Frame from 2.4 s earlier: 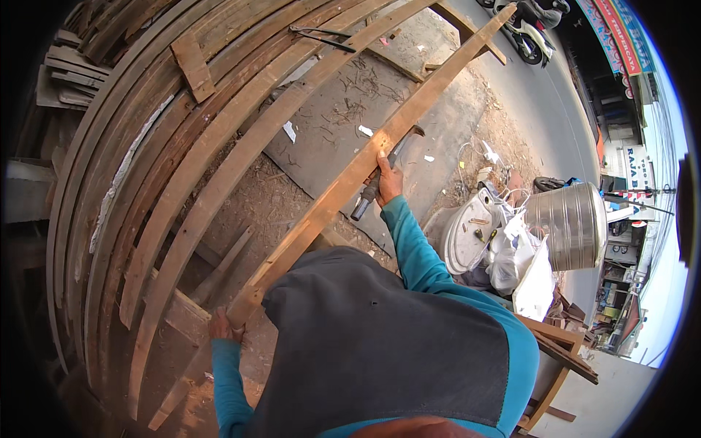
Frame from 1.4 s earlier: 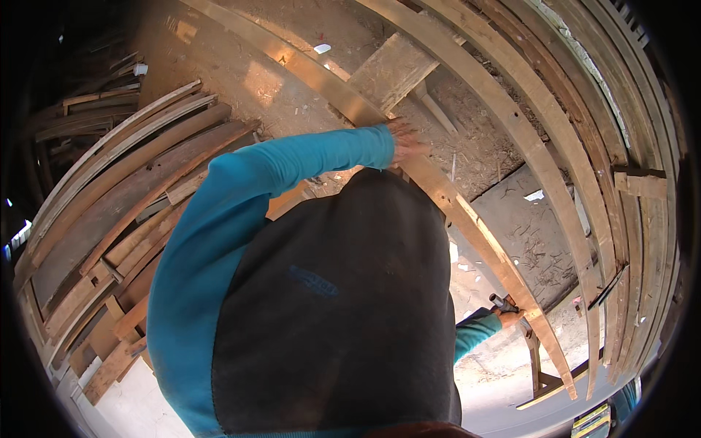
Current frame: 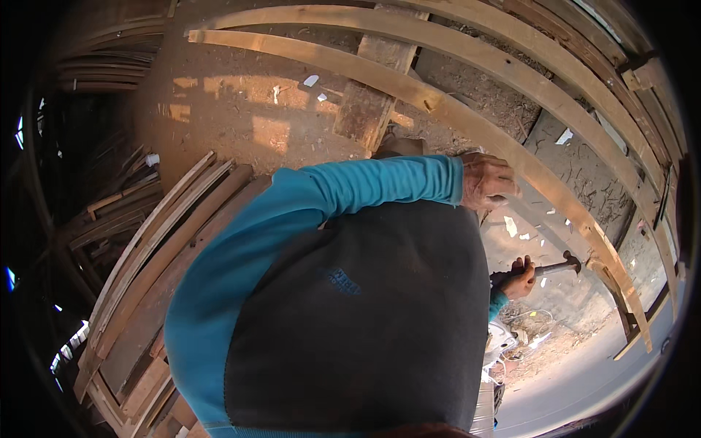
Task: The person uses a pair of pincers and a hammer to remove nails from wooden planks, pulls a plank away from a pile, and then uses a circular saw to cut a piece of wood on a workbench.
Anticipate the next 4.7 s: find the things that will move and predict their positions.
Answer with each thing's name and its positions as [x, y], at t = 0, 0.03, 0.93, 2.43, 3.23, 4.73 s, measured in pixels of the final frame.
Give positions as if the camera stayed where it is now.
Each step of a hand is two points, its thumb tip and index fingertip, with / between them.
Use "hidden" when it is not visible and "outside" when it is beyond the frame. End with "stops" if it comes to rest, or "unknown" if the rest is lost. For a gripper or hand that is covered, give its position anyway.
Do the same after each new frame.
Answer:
long light wooden plank: [460, 118] [460, 118] [436, 112] [437, 108] [438, 111] [428, 114]
claw hammer: [544, 269] [543, 269] [453, 204] [420, 174] [426, 226] [404, 212]
left hand: [498, 195]/[513, 186] [481, 184]/[494, 174] [311, 80]/[327, 60] [308, 77]/[328, 57] [315, 75]/[333, 50] [319, 88]/[336, 56]
right hand: [534, 263]/[529, 261] [530, 260]/[525, 259] [444, 203]/[433, 205] [405, 165]/[411, 180] [388, 209]/[390, 212] [389, 215]/[415, 206]

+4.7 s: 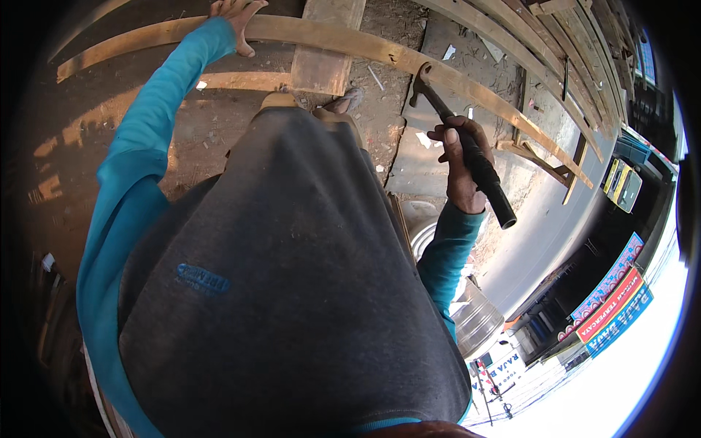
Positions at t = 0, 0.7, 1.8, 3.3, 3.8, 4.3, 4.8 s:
long light wooden plank: [378, 49] [402, 54] [405, 60] [375, 50] [363, 46] stops
claw hammer: [452, 126] [422, 43] [452, 57] [479, 85] [452, 69] [440, 50] [380, 15]
left hand: [242, 50]/[261, 9] [380, 62]/[393, 47] [387, 63]/[400, 52] [356, 58]/[371, 26] [272, 49]/[271, 12] [268, 54]/[275, 16] [257, 48]/[267, 16]
right hand: [448, 132]/[453, 120] [417, 3]/[427, 19] [482, 26]/[476, 40] [514, 70]/[506, 79] [494, 40]/[485, 52] [489, 16]/[479, 28] outside

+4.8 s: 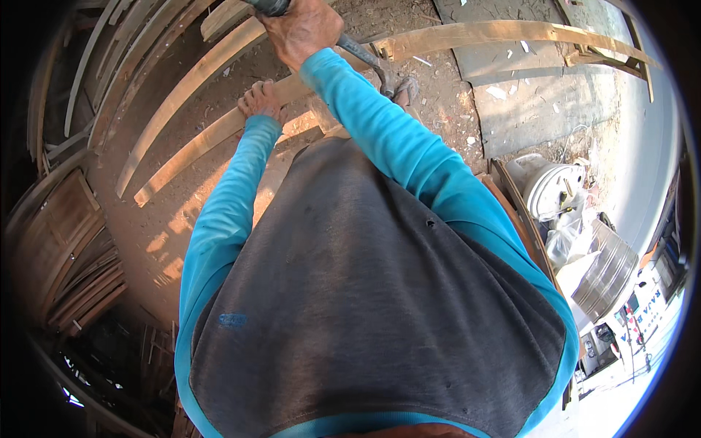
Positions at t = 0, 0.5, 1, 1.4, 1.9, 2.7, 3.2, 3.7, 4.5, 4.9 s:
long light wooden plank: [370, 51] [378, 50] [371, 52] [371, 49] [371, 52] [374, 49] [357, 60] [306, 95] [242, 124] [241, 110]
claw hammer: [334, 38] [504, 49] [440, 106] [452, 78] [500, 99] [452, 69] [421, 95] [437, 91] [236, 75] [132, 186]
left hand: [283, 109]/[269, 82] [294, 102]/[272, 76] [288, 100]/[272, 77] [287, 95]/[271, 74] [286, 94]/[270, 72] [293, 91]/[275, 68] [295, 95]/[282, 75] [279, 99]/[252, 85] [162, 186]/[169, 194] [160, 165]/[171, 163]
right hand: [259, 10]/[285, 4] [600, 83]/[549, 44] [450, 107]/[427, 102] [440, 119]/[450, 115] [446, 120]/[455, 116] [444, 111]/[454, 118] [413, 115]/[426, 109] [425, 116]/[434, 120] [230, 88]/[250, 85] [135, 195]/[140, 182]

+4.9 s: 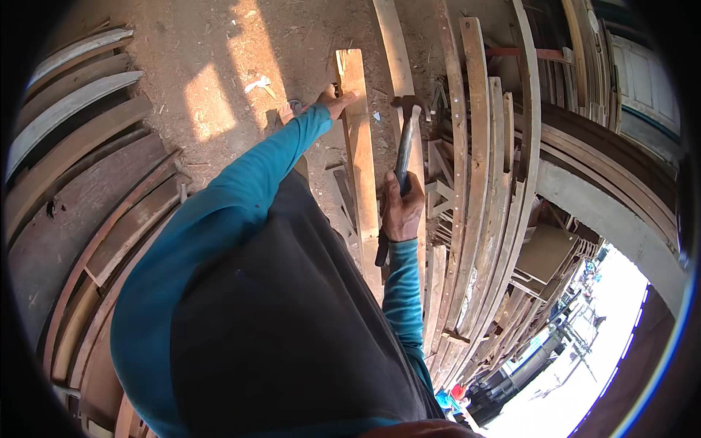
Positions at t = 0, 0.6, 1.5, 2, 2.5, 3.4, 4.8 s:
long light wooden plank: [369, 232] [368, 181] [368, 184] [371, 182] [374, 179] [374, 190] [380, 287]
claw hammer: [401, 170] [382, 64] [379, 84] [384, 80] [385, 89] [533, 37] [391, 185]
left hand: [358, 94]/[342, 88] [363, 103]/[355, 92] [363, 111]/[353, 103] [364, 109]/[358, 105] [368, 112]/[357, 106] [363, 114]/[354, 108] [335, 88]/[325, 87]
right hand: [390, 172]/[394, 185] [373, 70]/[385, 87] [372, 93]/[386, 101] [377, 89]/[392, 96] [378, 102]/[393, 108] [515, 35]/[489, 31] [376, 198]/[387, 205]

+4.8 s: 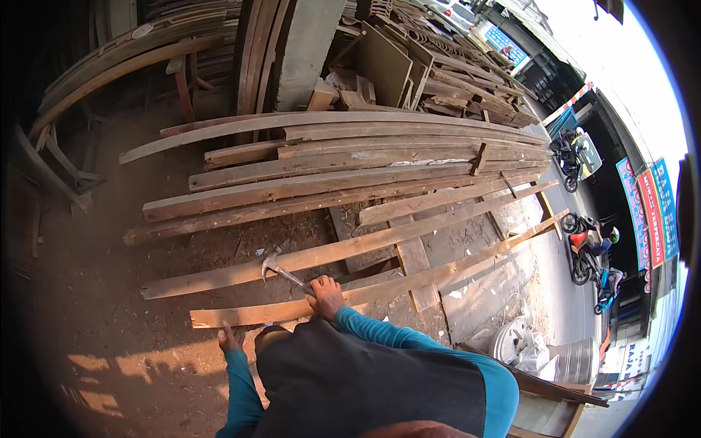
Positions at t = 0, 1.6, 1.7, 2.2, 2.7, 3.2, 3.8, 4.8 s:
left hand: [222, 322]/[224, 324] outside outside outside unknown

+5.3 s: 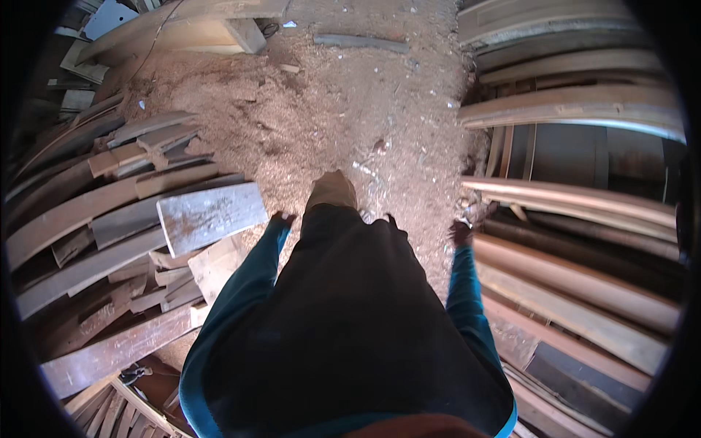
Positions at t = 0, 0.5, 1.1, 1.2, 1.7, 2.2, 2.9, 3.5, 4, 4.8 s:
small pale wood block: hidden hidden hidden hidden [207, 23] [207, 23] [207, 23] [207, 23] [220, 13] outside
left hand: [295, 212]/[287, 221] [287, 75]/[288, 80] [268, 25]/[251, 38] [266, 30]/[246, 40] [288, 27]/[261, 30] [291, 23]/[265, 29] outside outside [213, 21]/[211, 27] outside
right hand: [453, 219]/[452, 222] [428, 131]/[430, 131] [461, 42]/[459, 43] [451, 33]/[451, 36] [431, 25]/[434, 26] [414, 10]/[417, 14] outside outside outside outside

